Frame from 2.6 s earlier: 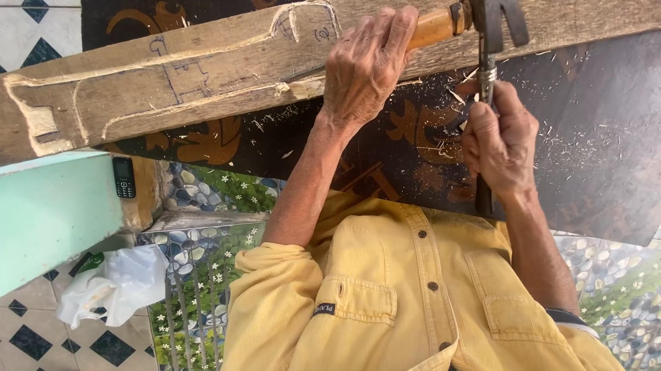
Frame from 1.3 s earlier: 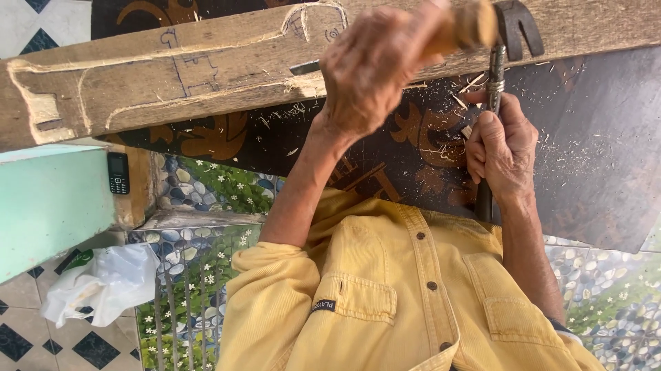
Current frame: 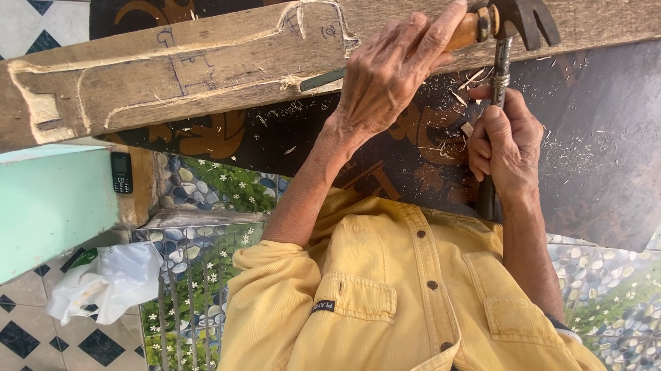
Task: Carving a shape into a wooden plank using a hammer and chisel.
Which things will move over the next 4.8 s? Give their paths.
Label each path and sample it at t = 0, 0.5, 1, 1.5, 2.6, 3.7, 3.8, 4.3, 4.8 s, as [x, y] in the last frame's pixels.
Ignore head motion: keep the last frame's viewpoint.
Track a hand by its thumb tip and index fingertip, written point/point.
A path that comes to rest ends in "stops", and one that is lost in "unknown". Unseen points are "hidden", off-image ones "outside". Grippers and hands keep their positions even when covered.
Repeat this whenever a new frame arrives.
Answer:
claw hammer with black grip: [499, 91] [499, 90] [498, 87] [527, 96] [520, 101] [487, 94] [495, 92] [545, 86] [490, 91]
wood-handled chisel: [401, 52] [402, 52] [394, 50] [387, 57] [393, 57] [384, 45] stops
left hand: [457, 48]/[454, 11] [454, 50]/[456, 13] [447, 45]/[445, 7] [438, 55]/[430, 22] [454, 60]/[437, 24] [436, 41]/[422, 5] [436, 41]/[421, 4] [433, 40]/outside [433, 41]/outside
right hand: [490, 106]/[472, 98] [488, 107]/[472, 99] [488, 105]/[472, 97] [514, 116]/[498, 106] [504, 126]/[492, 115] [475, 115]/[465, 106] [486, 112]/[474, 102] [535, 98]/[519, 84] [475, 104]/[465, 95]

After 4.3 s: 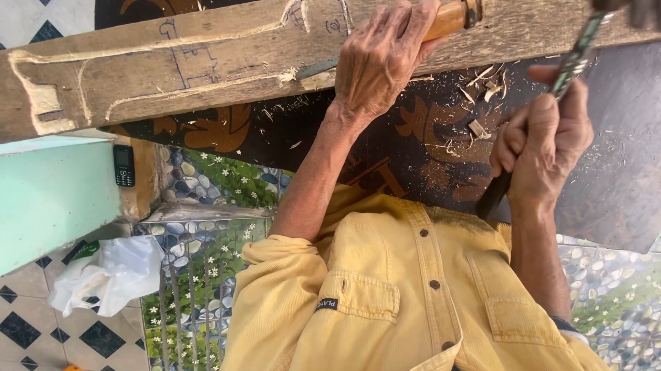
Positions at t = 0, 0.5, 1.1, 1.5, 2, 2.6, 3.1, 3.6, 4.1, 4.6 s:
claw hammer with black grip: [561, 85] [503, 89] [543, 77] [539, 77] [506, 84] [537, 76] [495, 78] [496, 81] [505, 72] [511, 68]
wood-handled chisel: [391, 39] [391, 40] [387, 42] [385, 41] [384, 40] [381, 44] [380, 44] [375, 44] [375, 44] [381, 44]
right hand: [550, 97]/[534, 82] [487, 101]/[477, 92] [528, 89]/[516, 83] [525, 91]/[513, 89] [489, 98]/[480, 89] [522, 87]/[509, 82] [481, 99]/[467, 89] [484, 96]/[475, 89] [487, 91]/[481, 77] [498, 75]/[519, 62]

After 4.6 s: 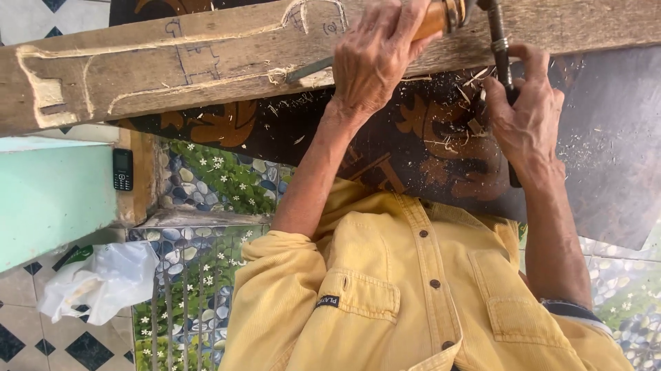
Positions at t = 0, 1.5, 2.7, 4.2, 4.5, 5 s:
claw hammer with black grip: [503, 64] [511, 116] [536, 189] stops
wood-handled chisel: [380, 43] [245, 80] [204, 60] [206, 68] [236, 76] [236, 72]
left hand: [438, 33]/outside [278, 64]/[260, 61] [225, 39]/[201, 26] [231, 44]/[204, 26] [256, 57]/[235, 37] [255, 53]/[234, 36]
right hand: [491, 72]/[510, 60] [488, 104]/[506, 86] [323, 89]/[321, 67] [302, 47]/[307, 24] [324, 55]/[328, 37] [396, 108]/[381, 95]

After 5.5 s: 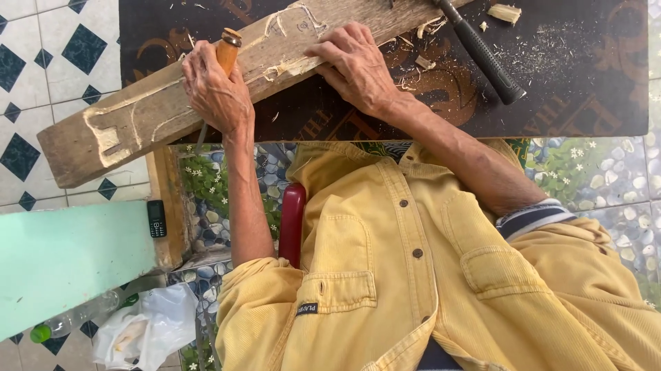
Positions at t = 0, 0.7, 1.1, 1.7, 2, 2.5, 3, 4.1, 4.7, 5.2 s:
claw hammer with black grip: [463, 30] [463, 30] [463, 30] [463, 30] [463, 30] [463, 30] [463, 30] [494, 1] [515, 35] [420, 69]
wood-handled chisel: [219, 80] [220, 84] [220, 82] [219, 81] [221, 83] [358, 60] [353, 66] [343, 66] [347, 52] [343, 45]
left hand: [234, 61]/[208, 45] [235, 61]/[211, 48] [233, 60]/[211, 48] [235, 60]/[211, 48] [236, 61]/[211, 47] [392, 38]/[390, 20] [383, 46]/[384, 44] [379, 72]/[366, 63] [395, 36]/[372, 26] [384, 23]/[364, 18]
right hand: [316, 65]/[309, 49] [305, 81]/[305, 81] [297, 74]/[302, 65] [295, 68]/[302, 67] [301, 66]/[306, 64] [419, 63]/[429, 66] [421, 69]/[422, 66] [458, 31]/[464, 34] [492, 68]/[480, 68] [431, 83]/[421, 95]

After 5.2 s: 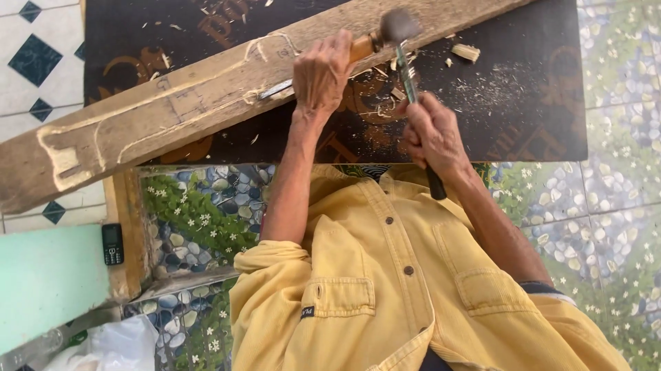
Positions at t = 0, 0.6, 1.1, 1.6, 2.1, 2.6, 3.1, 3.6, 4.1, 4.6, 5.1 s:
claw hammer with black grip: [410, 93] [418, 82] [431, 76] [410, 84] [398, 93] [413, 87] [410, 86] [402, 95] stops
wood-handled chisel: [323, 67] [325, 68] [325, 65] [323, 66] [321, 66] [319, 69] [317, 67] [246, 42] [217, 102] [218, 102] [251, 112]
left hand: [362, 49]/[343, 43] [360, 48]/[343, 37] [359, 44]/[343, 36] [353, 43]/[340, 33] [348, 41]/[338, 35] [349, 47]/[336, 34] [347, 46]/[334, 34] [292, 12]/[267, 6] [246, 93]/[234, 81] [241, 96]/[229, 83] [283, 107]/[282, 94]
right hand: [411, 105]/[402, 116] [418, 98]/[410, 104] [427, 86]/[418, 95] [408, 98]/[401, 103] [400, 108]/[392, 114] [413, 99]/[405, 106] [406, 98]/[398, 104] [401, 111]/[395, 113] stops

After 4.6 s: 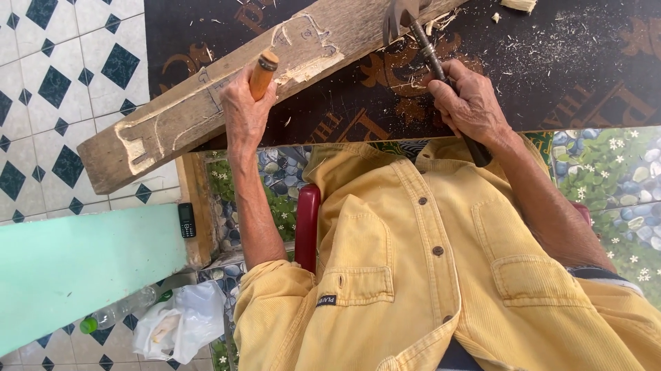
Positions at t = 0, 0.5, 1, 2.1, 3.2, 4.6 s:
wood-handled chisel: [255, 91] [281, 98] [219, 48] [197, 82] [185, 83] [210, 104]
left hand: [275, 83]/[264, 72] [312, 91]/[310, 77] [226, 45]/[230, 32] [168, 77]/[152, 69] [142, 92]/[143, 59] [201, 108]/[189, 98]
right hand: [433, 82]/[429, 84] [431, 83]/[426, 85] [432, 84]/[430, 87] [428, 88]/[425, 89] [428, 90]/[423, 90] [422, 90]/[419, 90]

